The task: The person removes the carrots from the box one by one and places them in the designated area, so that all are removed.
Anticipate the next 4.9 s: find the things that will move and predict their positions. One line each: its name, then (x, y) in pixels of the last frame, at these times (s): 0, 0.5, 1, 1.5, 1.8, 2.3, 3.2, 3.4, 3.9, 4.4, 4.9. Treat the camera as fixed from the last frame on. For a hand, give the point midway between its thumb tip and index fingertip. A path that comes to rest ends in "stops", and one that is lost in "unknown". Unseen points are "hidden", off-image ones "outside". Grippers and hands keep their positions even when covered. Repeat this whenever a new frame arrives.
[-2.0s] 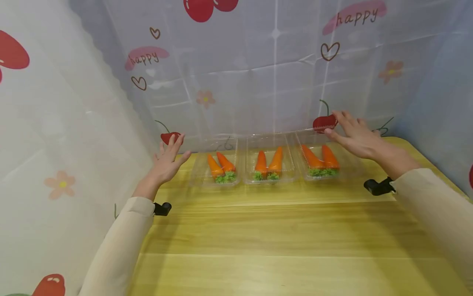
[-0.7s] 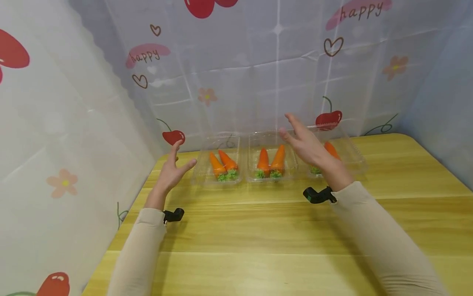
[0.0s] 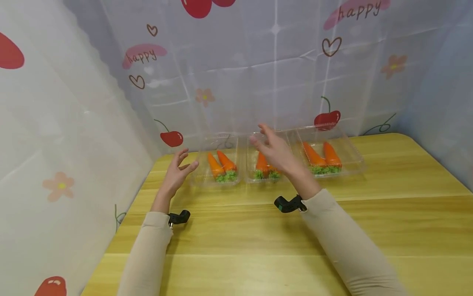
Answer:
clear plastic clamshell box: (219, 161) (219, 161) (219, 161) (216, 162) (212, 163) (207, 169) (205, 173) (205, 173) (204, 175) stops
dark orange toy carrot: (226, 162) (226, 162) (226, 162) (223, 164) (218, 165) (213, 169) (209, 172) (209, 172) stops
light orange toy carrot: (215, 165) (215, 165) (215, 165) (211, 168) (207, 171) (204, 176) (201, 180) stops
left hand: (195, 155) (198, 159) (200, 160) (195, 161) (192, 165) (190, 172) (191, 178) (191, 178) (193, 180) (194, 180) (187, 181)
right hand: (255, 130) (240, 139) (229, 153) (225, 165) (222, 174) (222, 180) (231, 184) (228, 193) (218, 196) (214, 199) (217, 201)

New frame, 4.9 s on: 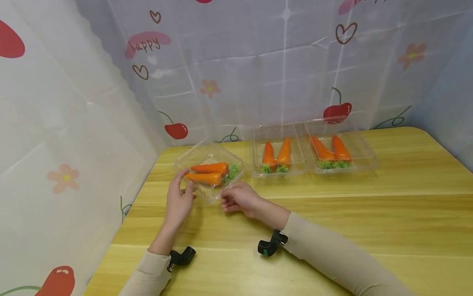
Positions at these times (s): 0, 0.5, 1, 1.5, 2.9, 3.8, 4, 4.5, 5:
clear plastic clamshell box: (208, 171) (207, 176) (205, 181) stops
dark orange toy carrot: (211, 169) (208, 175) (207, 178) (205, 181) stops
light orange toy carrot: (205, 178) (203, 185) (204, 190) (205, 192) stops
left hand: (192, 176) (179, 178) (172, 180) (172, 188) (170, 201) stops
right hand: (222, 196) (223, 202) (229, 203) (236, 199) (238, 201) (234, 208) (235, 206) (235, 203) (236, 199)

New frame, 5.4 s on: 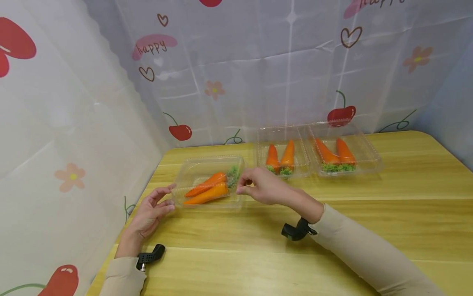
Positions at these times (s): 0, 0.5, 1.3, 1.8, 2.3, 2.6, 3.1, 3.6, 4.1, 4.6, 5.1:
right hand: (239, 193) (236, 182) (237, 142) (239, 128) (244, 122) (246, 122) (243, 129) (237, 139) (233, 143) (230, 142) (220, 151)

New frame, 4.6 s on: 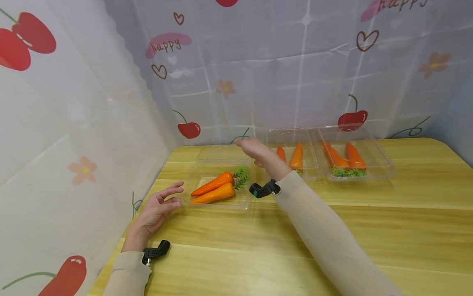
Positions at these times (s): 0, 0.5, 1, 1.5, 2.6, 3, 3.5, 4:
right hand: (239, 142) (229, 150) (218, 160) (215, 171) (216, 184) (217, 185) (217, 187) (214, 182)

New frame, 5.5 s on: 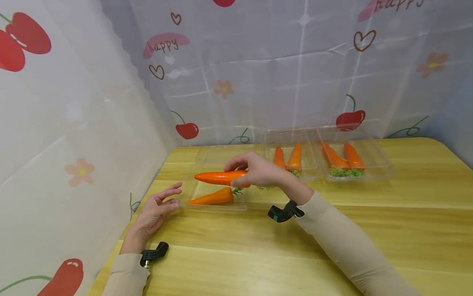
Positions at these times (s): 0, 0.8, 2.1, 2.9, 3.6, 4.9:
dark orange toy carrot: (228, 178) (253, 182) (318, 166) (369, 149) (402, 150) (398, 166)
right hand: (230, 179) (258, 184) (321, 167) (373, 149) (405, 148) (404, 166)

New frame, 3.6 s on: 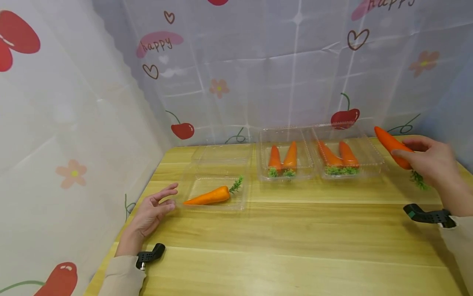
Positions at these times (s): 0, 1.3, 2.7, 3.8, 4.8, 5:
dark orange toy carrot: (395, 148) (391, 163) (395, 167) stops
right hand: (398, 146) (397, 163) (388, 143) (342, 140) (297, 144) (290, 145)

